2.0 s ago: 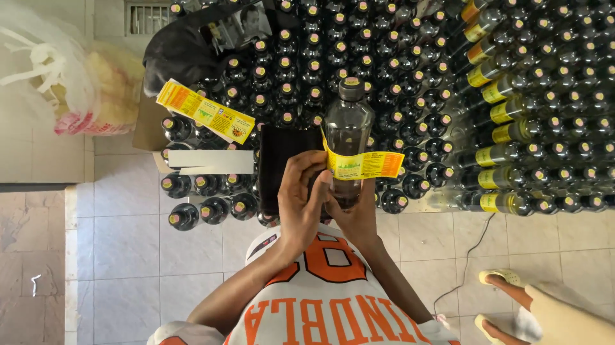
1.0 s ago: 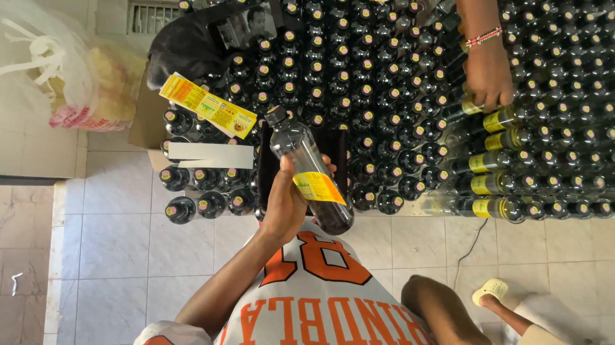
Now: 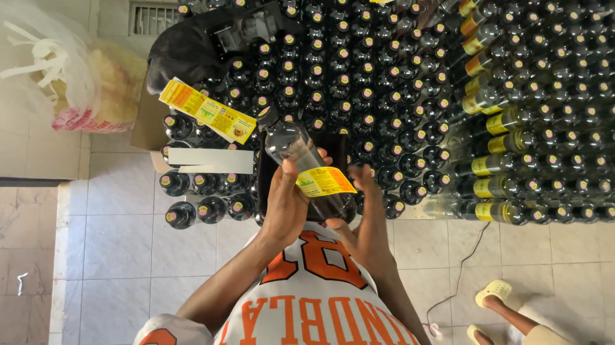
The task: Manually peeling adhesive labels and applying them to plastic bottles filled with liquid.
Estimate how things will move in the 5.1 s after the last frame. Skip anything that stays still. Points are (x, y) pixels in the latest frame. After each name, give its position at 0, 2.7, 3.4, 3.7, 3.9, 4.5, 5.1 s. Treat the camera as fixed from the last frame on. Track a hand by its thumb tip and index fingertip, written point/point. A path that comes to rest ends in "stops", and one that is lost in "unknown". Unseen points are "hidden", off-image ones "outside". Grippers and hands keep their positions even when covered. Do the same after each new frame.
clear plastic bottle with black cap and yellow label: (307, 168) (296, 193) (297, 185) (294, 187) (286, 183) (312, 197) (335, 175)
left hand: (287, 162)/(313, 145) (282, 173)/(284, 165) (297, 177)/(287, 160) (292, 179)/(286, 157) (278, 181)/(279, 153) (312, 201)/(294, 148) (341, 203)/(323, 150)
right hand: (330, 223)/(369, 168) (430, 326)/(438, 274) (302, 227)/(311, 195) (294, 225)/(306, 190) (302, 236)/(316, 197) (321, 230)/(305, 202) (322, 221)/(329, 185)

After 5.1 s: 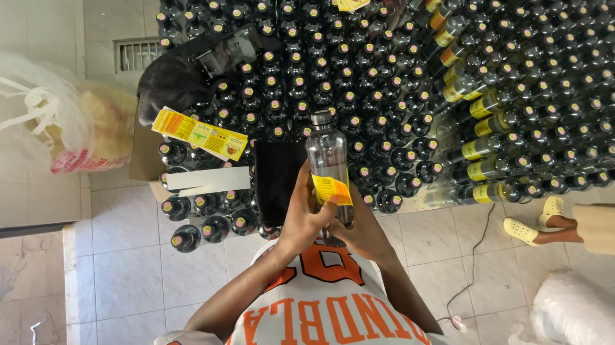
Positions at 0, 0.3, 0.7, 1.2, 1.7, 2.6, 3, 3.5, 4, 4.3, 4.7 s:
clear plastic bottle with black cap and yellow label: (330, 174) (333, 170) (340, 169) (360, 174) (404, 194) (488, 110) (472, 110) (465, 110) stops
clear plastic bottle with black cap: (429, 172) (429, 172) (429, 172) (429, 172) (429, 172) (429, 172) (429, 172) (424, 180) (403, 160) (305, 176) (299, 179)
left hand: (338, 201)/(316, 153) (341, 180)/(325, 141) (356, 196)/(338, 156) (382, 203)/(369, 166) (438, 206)/(424, 179) (405, 203)/(386, 172) (340, 200)/(332, 184) (315, 200)/(321, 197) (254, 191)/(259, 182) (258, 186)/(251, 170) (260, 176)/(251, 168)
right hand: (322, 221)/(326, 186) (324, 220)/(336, 182) (333, 217)/(355, 176) (355, 215)/(385, 176) (442, 212)/(444, 187) (493, 104)/(504, 96) (485, 111)/(498, 90) (406, 186)/(420, 172) (378, 178)/(403, 171) (291, 180)/(314, 182) (313, 155)/(336, 145)

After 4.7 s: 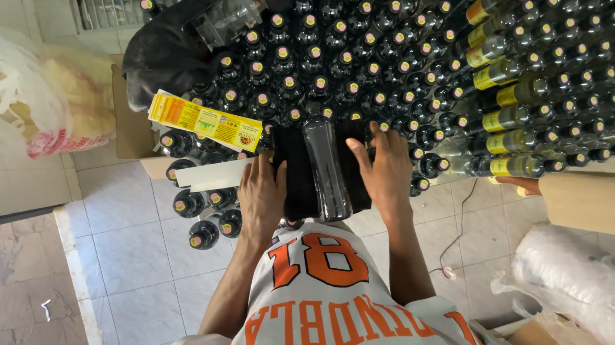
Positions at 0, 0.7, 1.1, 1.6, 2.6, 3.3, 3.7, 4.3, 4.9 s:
yellow adhesive label: hidden hidden hidden hidden (209, 121) (215, 130) (370, 177) (385, 194) (386, 201)
white label backing paper: hidden hidden hidden hidden hidden hidden (346, 170) (370, 185) (366, 212)
left hand: (285, 164)/(274, 155) (295, 158)/(287, 155) (321, 179)/(314, 155) (309, 185)/(310, 165) (255, 151)/(252, 142) (229, 159)/(232, 153) (340, 198)/(338, 189) (366, 193)/(372, 179) (385, 194)/(372, 168)
right hand: (346, 141)/(369, 127) (342, 130)/(354, 151) (340, 181)/(346, 168) (323, 210)/(339, 167) (352, 198)/(359, 168) (366, 196)/(371, 173) (350, 197)/(363, 178) (407, 184)/(404, 177) (411, 197)/(410, 183)

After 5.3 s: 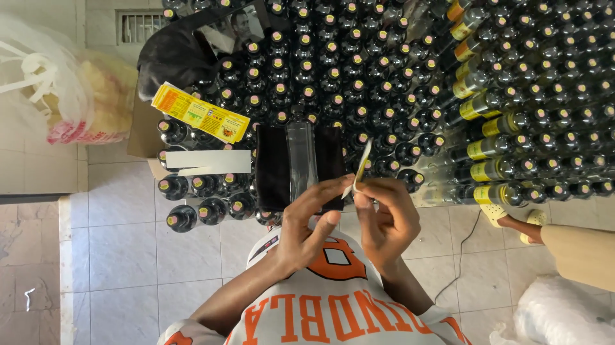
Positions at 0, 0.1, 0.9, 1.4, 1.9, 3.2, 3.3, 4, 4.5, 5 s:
yellow adhesive label: (361, 168) (373, 169) (327, 173) (379, 160) (371, 172) (312, 174) (311, 163) (309, 158) stops
white label backing paper: (350, 189) (341, 192) (285, 172) (201, 159) (210, 159) stops
left hand: (338, 212)/(349, 184) (342, 214)/(345, 182) (257, 166)/(278, 172) (154, 161)/(173, 160) (179, 170)/(175, 157) (290, 172)/(286, 173) (291, 159)/(288, 162) (288, 155)/(285, 152) stops
right hand: (360, 190)/(357, 186) (350, 193)/(348, 188) (352, 182)/(348, 172) (415, 178)/(417, 169) (405, 191)/(407, 184) (330, 170)/(332, 173) (326, 159)/(330, 162) (322, 151)/(327, 156) stops

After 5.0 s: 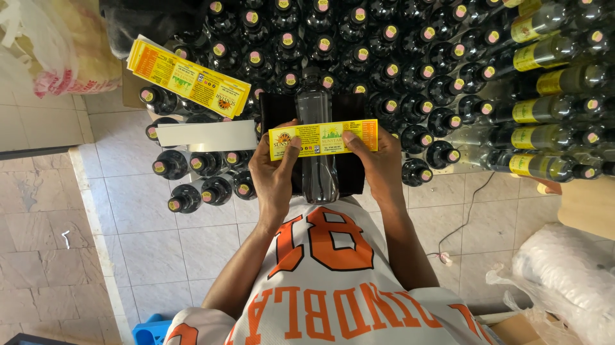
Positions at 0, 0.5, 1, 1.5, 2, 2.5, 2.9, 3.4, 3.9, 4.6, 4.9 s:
clear plastic bottle with black cap: (316, 137) (316, 137) (317, 133) (369, 138) (364, 155) (335, 158) (330, 146) (333, 145) (341, 148) (343, 149) (350, 149)
yellow adhesive label: (323, 138) (322, 138) (320, 141) (363, 166) (372, 192) (353, 194) (350, 160) (342, 169) (351, 169) (358, 164) (365, 165)
left hand: (298, 139)/(295, 133) (297, 139)/(293, 132) (295, 139)/(293, 136) (340, 165)/(322, 132) (330, 182)/(335, 166) (306, 176)/(337, 138) (327, 166)/(319, 121) (346, 167)/(312, 116) (361, 178)/(326, 120) (366, 169)/(336, 114) (374, 161)/(349, 113)
right hand: (340, 133)/(344, 134) (339, 134)/(342, 135) (347, 146)/(349, 136) (329, 200)/(341, 155) (314, 199)/(335, 152) (315, 200)/(349, 156) (351, 205)/(336, 167) (337, 203)/(355, 166) (346, 198)/(380, 168) (358, 189)/(390, 169) (364, 187)/(396, 168)

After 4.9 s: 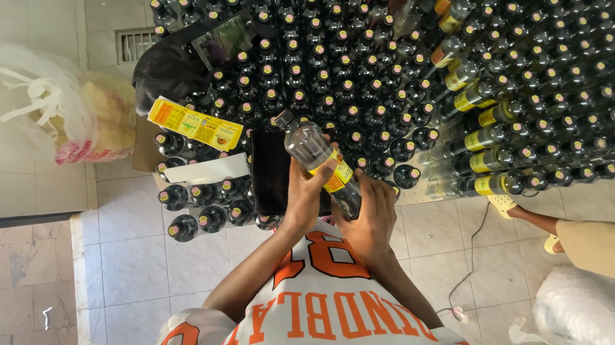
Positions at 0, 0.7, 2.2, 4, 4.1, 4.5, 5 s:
clear plastic bottle with black cap: (322, 164) (378, 156) (487, 117) (511, 124) (511, 124) (511, 124) hidden
clear plastic bottle with black cap: (425, 137) (425, 137) (425, 137) (425, 137) (425, 137) (431, 148) (464, 137)
yellow adhesive label: (333, 172) (367, 177) (473, 121) (499, 127) (499, 127) (499, 127) hidden
left hand: (337, 163)/(318, 135) (386, 196)/(369, 155) (385, 205)/(376, 172) (404, 207)/(422, 182) (423, 230)/(441, 200) (350, 210)/(366, 199) (300, 202)/(300, 187)
right hand: (336, 195)/(358, 172) (433, 184)/(436, 150) (498, 108)/(508, 103) (422, 158)/(433, 140) (449, 173)/(470, 132) (407, 162)/(424, 135) (438, 153)/(469, 143)

